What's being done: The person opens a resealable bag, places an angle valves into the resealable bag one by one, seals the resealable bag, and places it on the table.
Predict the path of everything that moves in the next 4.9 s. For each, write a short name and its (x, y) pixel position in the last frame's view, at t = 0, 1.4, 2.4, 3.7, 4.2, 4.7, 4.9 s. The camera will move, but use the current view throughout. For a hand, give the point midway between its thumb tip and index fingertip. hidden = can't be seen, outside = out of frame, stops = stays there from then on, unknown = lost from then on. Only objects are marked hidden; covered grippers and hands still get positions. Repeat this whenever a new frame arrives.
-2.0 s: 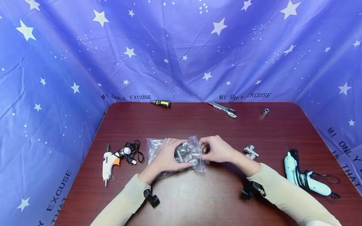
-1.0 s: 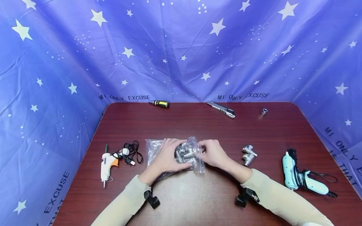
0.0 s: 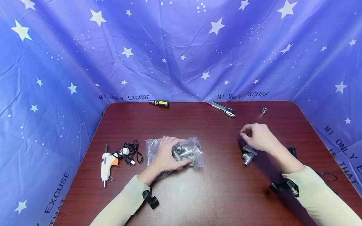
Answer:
silver metal angle valve: (248, 149) (216, 145) hidden hidden hidden hidden hidden
silver metal angle valve: (248, 158) (248, 158) (248, 158) (247, 161) (241, 154) (229, 151) (219, 150)
right hand: (244, 135) (216, 143) (207, 144) (247, 155) (245, 152) (235, 147) (225, 146)

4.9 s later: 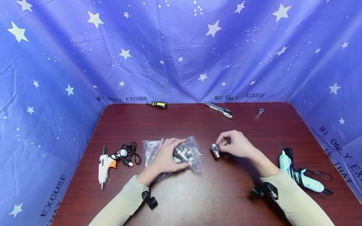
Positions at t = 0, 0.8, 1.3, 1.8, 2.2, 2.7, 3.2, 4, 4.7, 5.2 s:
clear resealable plastic bag: (176, 156) (177, 155) (176, 155) (177, 155) (177, 160) (177, 158) (179, 157) (184, 153) (194, 140) (195, 135)
silver metal angle valve: (216, 151) (197, 145) hidden hidden hidden hidden hidden hidden hidden hidden
left hand: (190, 152) (190, 151) (190, 152) (192, 151) (196, 138) (196, 138) (194, 131) (189, 122) (182, 113) (173, 120)
right hand: (222, 147) (198, 144) (197, 148) (205, 150) (203, 175) (201, 173) (209, 168) (220, 152) (229, 128) (232, 119)

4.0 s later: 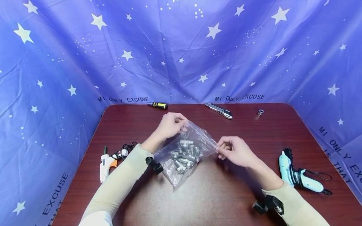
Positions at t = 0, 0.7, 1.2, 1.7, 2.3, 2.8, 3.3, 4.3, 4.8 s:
clear resealable plastic bag: (185, 153) (195, 140) (196, 134) (196, 142) (196, 143) (196, 144) (196, 145) (194, 146) (193, 147)
left hand: (190, 122) (183, 113) (174, 119) (173, 124) (179, 129) (179, 128) (179, 130) (183, 127) (178, 129)
right hand: (220, 151) (229, 127) (232, 119) (230, 124) (227, 127) (226, 127) (220, 128) (197, 125) (183, 127)

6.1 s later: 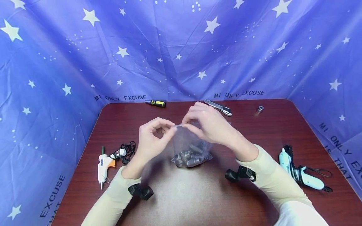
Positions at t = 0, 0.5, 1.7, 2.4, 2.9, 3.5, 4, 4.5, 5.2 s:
right hand: (186, 127) (185, 127) (193, 125) (201, 124) (204, 124) (207, 123) (209, 123) stops

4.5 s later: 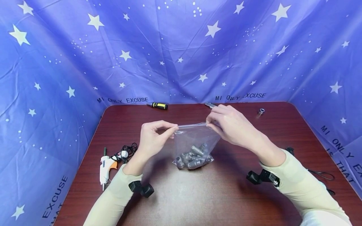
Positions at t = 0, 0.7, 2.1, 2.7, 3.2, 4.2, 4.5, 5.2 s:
left hand: (180, 128) (176, 129) (176, 129) (176, 129) (176, 129) (187, 140) (189, 140) (186, 133)
right hand: (211, 125) (212, 124) (221, 125) (224, 124) (227, 123) (221, 132) (205, 153) (206, 152)

